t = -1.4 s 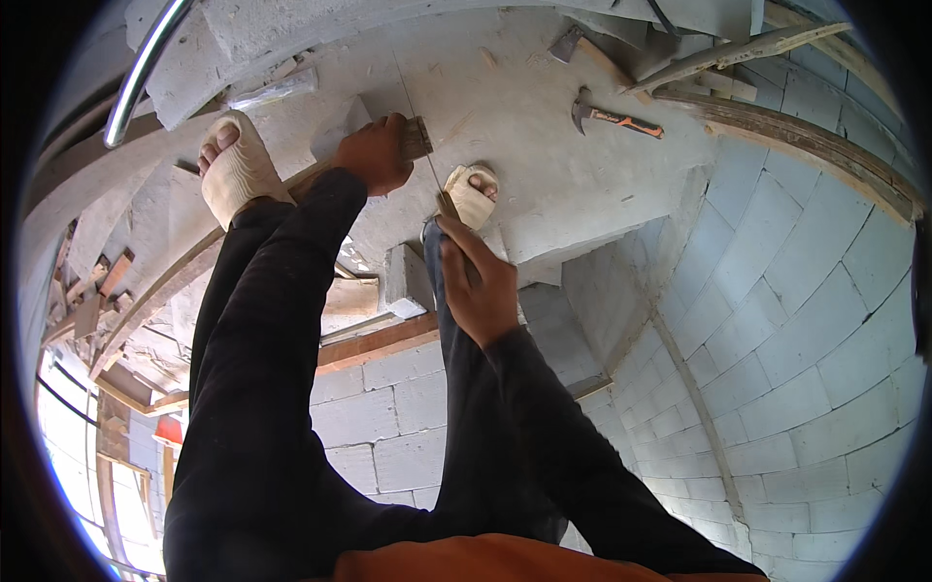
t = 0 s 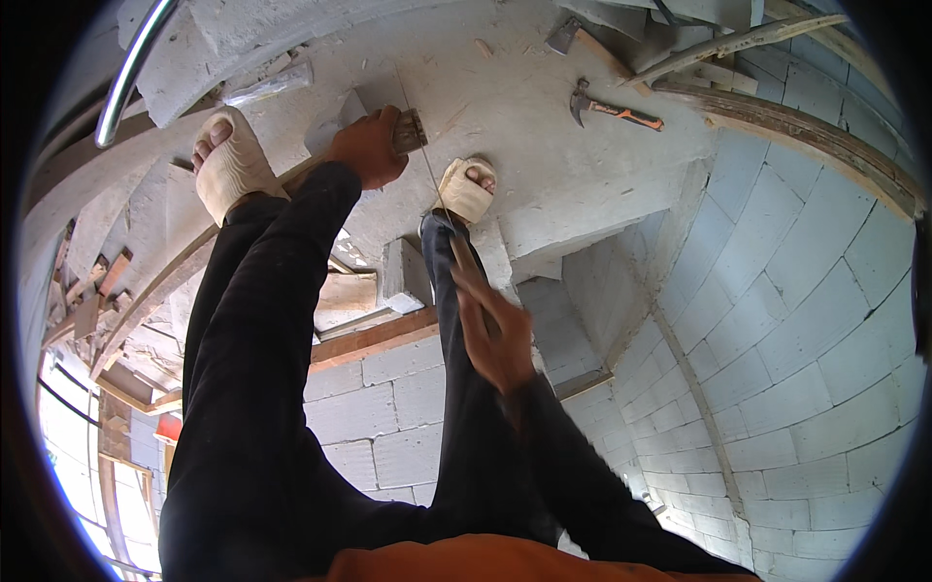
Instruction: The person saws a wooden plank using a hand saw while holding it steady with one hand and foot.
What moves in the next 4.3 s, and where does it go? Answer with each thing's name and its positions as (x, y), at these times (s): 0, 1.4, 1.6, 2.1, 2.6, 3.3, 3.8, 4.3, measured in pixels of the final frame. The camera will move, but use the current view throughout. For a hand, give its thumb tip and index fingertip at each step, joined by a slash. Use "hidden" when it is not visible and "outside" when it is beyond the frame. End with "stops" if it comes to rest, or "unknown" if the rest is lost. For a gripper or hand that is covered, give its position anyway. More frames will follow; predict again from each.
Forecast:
hand saw with wooden handle: (449, 226) (463, 266) (434, 154) (450, 233) (470, 268) (453, 233) (493, 300) (465, 223)
right hand: (461, 287)/(455, 261) (481, 339)/(472, 315) (445, 233)/(439, 211) (468, 317)/(461, 292) (478, 331)/(473, 302) (471, 327)/(465, 301) (502, 355)/(499, 337) (470, 311)/(467, 288)

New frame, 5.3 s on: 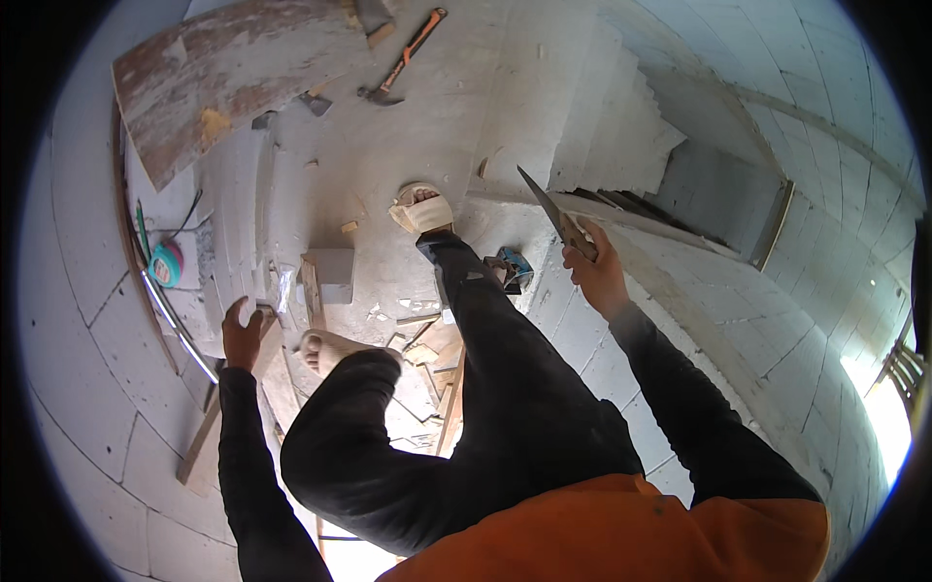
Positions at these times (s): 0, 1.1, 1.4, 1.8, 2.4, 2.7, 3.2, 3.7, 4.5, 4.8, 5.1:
hand saw with wooden handle: (558, 218) (530, 374) (523, 407) (528, 423) (531, 411) (518, 359) (506, 337) (505, 334) (506, 320) (512, 312) (523, 311)
left hand: (256, 313)/(244, 297) (259, 262)/(226, 269) (313, 304)/(267, 292) (365, 302)/(319, 257) (479, 236)/(458, 210) (509, 253)/(508, 238) (488, 246)/(477, 232) (496, 257)/(476, 243) (495, 259)/(476, 245) (492, 250)/(479, 236) (502, 325)/(509, 319)
right hand: (566, 251)/(575, 224) (519, 401)/(519, 394) (509, 422)/(513, 417) (512, 449)/(505, 439) (516, 436)/(504, 425) (501, 375)/(496, 372) (485, 359)/(488, 356) (485, 362)/(488, 356) (491, 345)/(484, 337) (501, 330)/(494, 323) (496, 339)/(487, 331)

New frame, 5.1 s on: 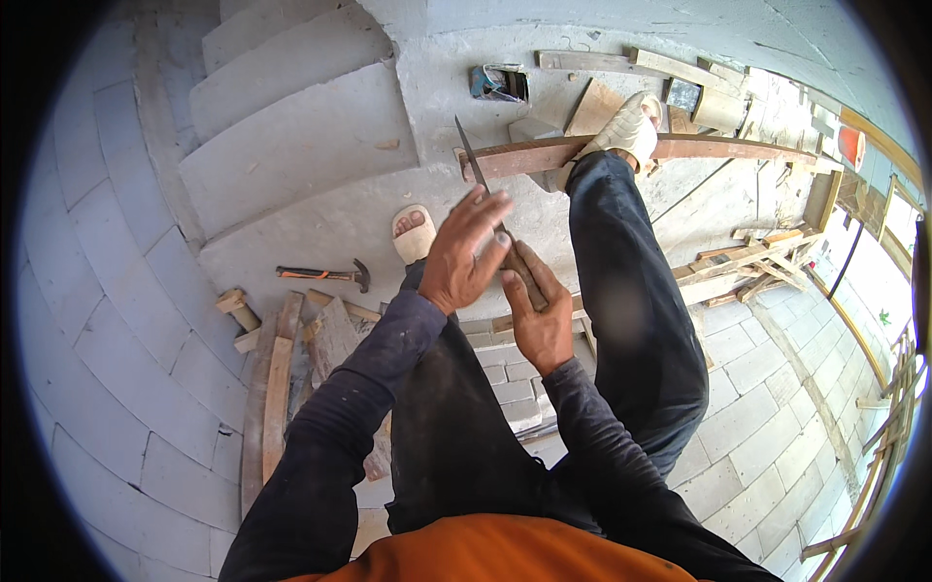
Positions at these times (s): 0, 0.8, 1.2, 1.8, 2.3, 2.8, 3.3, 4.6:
hand saw with wooden handle: (485, 192) (482, 200) (478, 203) (477, 197) (474, 188) (475, 199) (477, 192) (499, 257)
left hand: (502, 240)/(502, 207) (515, 221)/(513, 222) (511, 223)/(505, 227) (510, 207)/(503, 211) (507, 198)/(501, 203) (512, 197)/(505, 208) (492, 197)/(492, 197) (530, 293)/(526, 291)
right hand: (507, 277)/(516, 251) (491, 267)/(502, 241) (489, 277)/(499, 250) (482, 257)/(499, 227) (492, 253)/(502, 230) (496, 255)/(503, 232) (486, 245)/(493, 220) (518, 320)/(520, 286)

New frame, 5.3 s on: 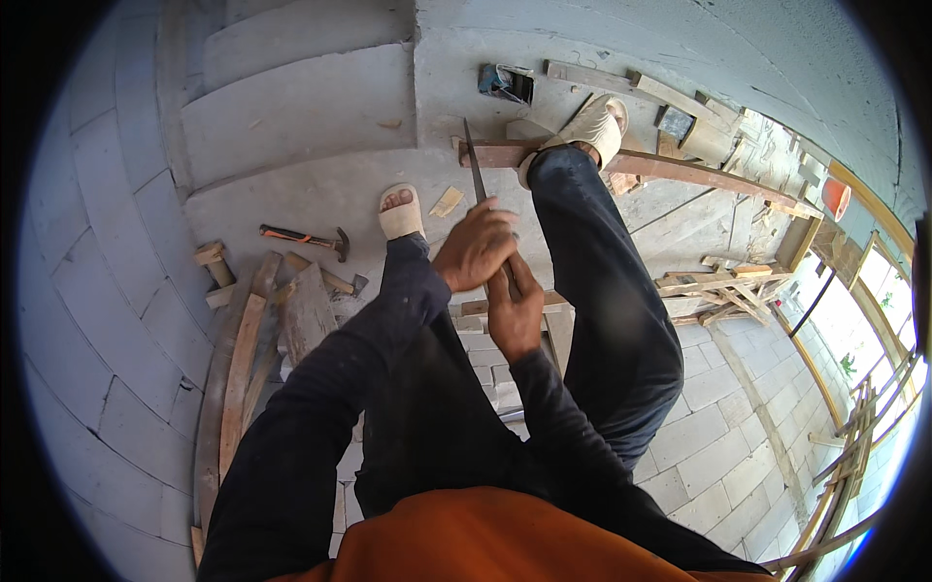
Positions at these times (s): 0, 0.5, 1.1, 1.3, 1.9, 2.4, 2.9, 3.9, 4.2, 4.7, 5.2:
hand saw with wooden handle: (485, 211) (491, 239) (475, 165) (481, 167) (494, 169) (482, 178) (483, 252) (489, 157) (494, 183) (482, 149) (476, 144)
left hand: (507, 247)/(505, 244) (510, 278)/(509, 277) (495, 186)/(495, 182) (484, 188)/(489, 175) (429, 340)/(411, 302) (420, 328)/(420, 302) (409, 329)/(413, 307) (419, 321)/(425, 300) (416, 324)/(423, 303) (418, 322)/(424, 300) (470, 192)/(482, 141)
right hand: (493, 262)/(498, 242) (502, 299)/(509, 271) (486, 205)/(493, 188) (483, 209)/(496, 182) (484, 220)/(492, 200) (489, 224)/(495, 205) (488, 285)/(492, 264) (491, 201)/(493, 186) (491, 235)/(496, 214) (482, 182)/(491, 163) (475, 177)/(487, 156)

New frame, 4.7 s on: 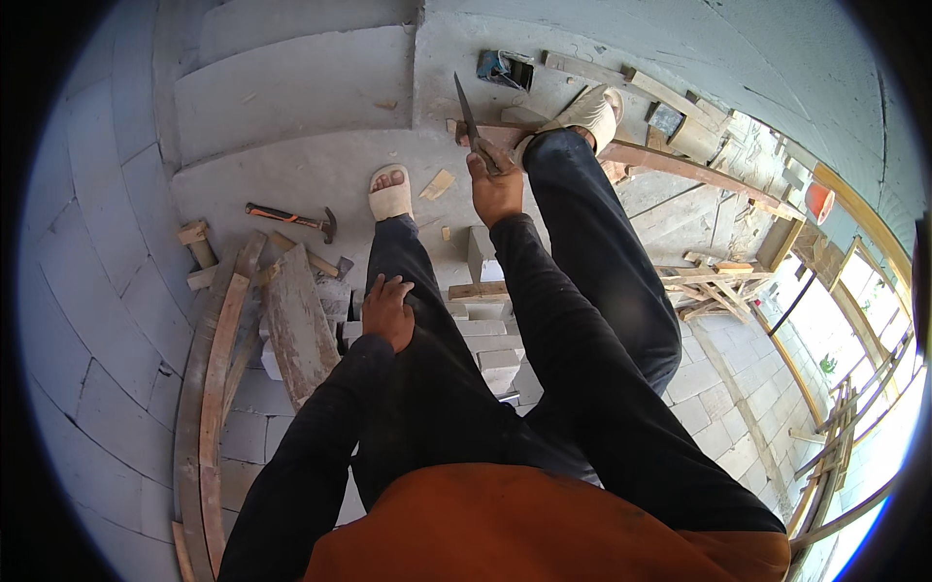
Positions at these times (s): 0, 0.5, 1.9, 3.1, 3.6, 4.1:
hand saw with wooden handle: (473, 131) (469, 125) (473, 144) (477, 150) (484, 198) (479, 182)
left hand: (402, 304)/(408, 282) (460, 172)/(475, 122) (484, 201)/(489, 158) (492, 205)/(496, 157) (495, 240)/(500, 188) (493, 223)/(497, 179)
right hand: (472, 162)/(481, 144) (467, 155)/(478, 137) (480, 195)/(487, 168) (482, 193)/(488, 169) (491, 241)/(501, 208) (491, 229)/(499, 196)

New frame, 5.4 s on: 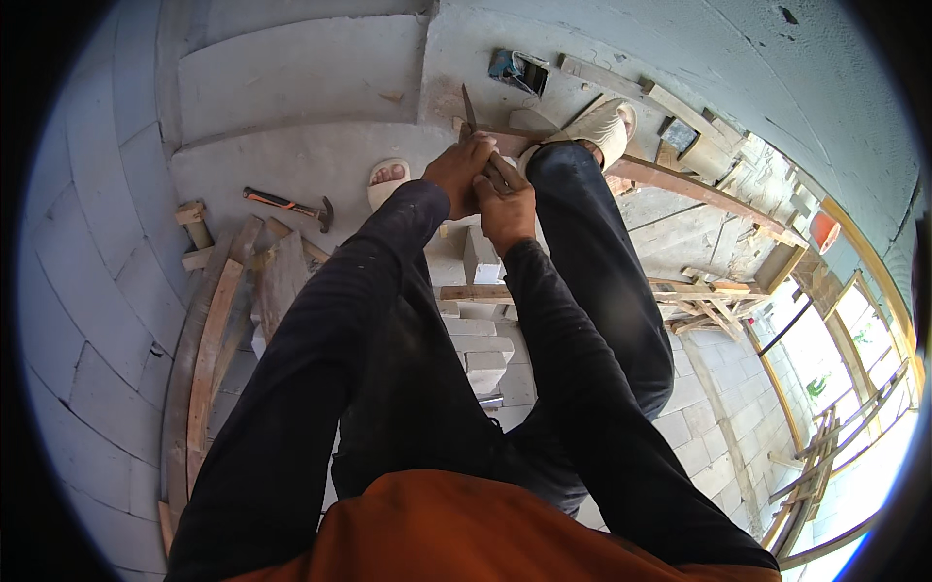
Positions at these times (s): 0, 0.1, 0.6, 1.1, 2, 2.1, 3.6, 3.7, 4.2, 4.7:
hand saw with wooden handle: (478, 143) (470, 175) (474, 225) (477, 190) (469, 162) (477, 197) (484, 147) (481, 153) (476, 214) (471, 203)
left hand: (480, 201)/(486, 162) (486, 228)/(494, 190) (483, 266)/(493, 229) (488, 240)/(495, 205) (488, 220)/(489, 177) (492, 244)/(492, 201) (413, 323)/(395, 289) (415, 322)/(397, 288) (395, 325)/(381, 297) (395, 315)/(384, 291)
right hand: (471, 195)/(479, 169) (477, 224)/(484, 195) (482, 279)/(490, 243) (486, 247)/(494, 213) (480, 212)/(487, 184) (483, 242)/(492, 209) (488, 178)/(494, 162) (486, 172)/(493, 156) (500, 250)/(504, 222) (486, 229)/(489, 205)

